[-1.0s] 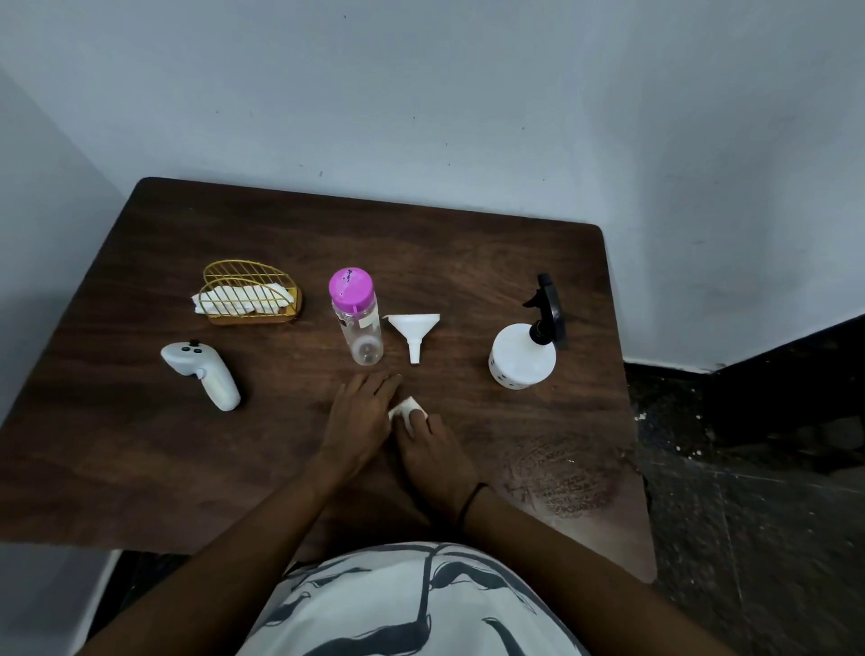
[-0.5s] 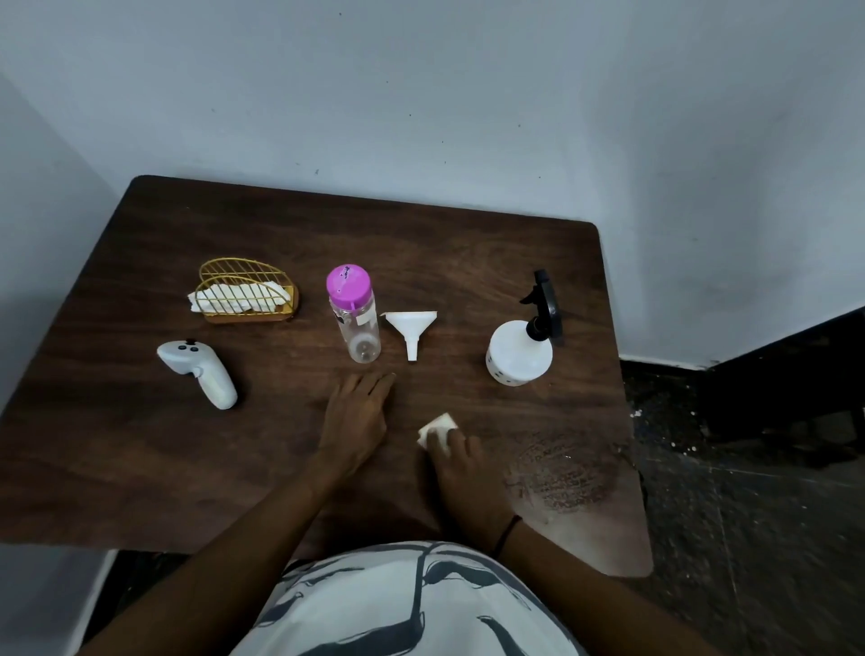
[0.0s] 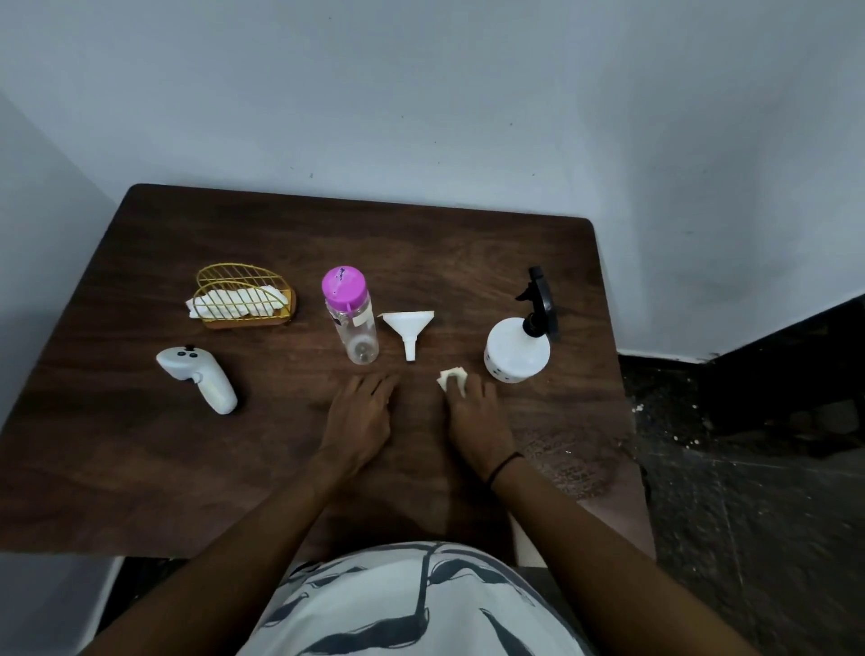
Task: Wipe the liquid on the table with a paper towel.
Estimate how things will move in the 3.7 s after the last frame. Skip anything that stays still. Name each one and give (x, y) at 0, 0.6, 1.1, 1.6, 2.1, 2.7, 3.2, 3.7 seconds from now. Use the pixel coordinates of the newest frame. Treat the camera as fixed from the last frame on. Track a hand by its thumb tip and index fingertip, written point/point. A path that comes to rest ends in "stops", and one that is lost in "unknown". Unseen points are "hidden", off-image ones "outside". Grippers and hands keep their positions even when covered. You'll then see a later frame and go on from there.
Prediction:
white paper towel: (453, 380) (434, 394) (466, 414) (470, 458) (455, 446) (526, 449) (691, 464) (772, 496)
left hand: (383, 402)/(392, 379) (408, 397)/(416, 385) (430, 402)/(435, 395) (459, 417)/(452, 407) (431, 414)/(429, 410) (502, 443)/(503, 444) (655, 442)/(656, 442) (709, 460)/(716, 450)
right hand: (459, 415)/(457, 388) (440, 420)/(437, 398) (457, 460)/(451, 428) (497, 458)/(499, 450) (487, 466)/(489, 467) (555, 459)/(562, 440) (739, 486)/(752, 474) (800, 506)/(802, 504)

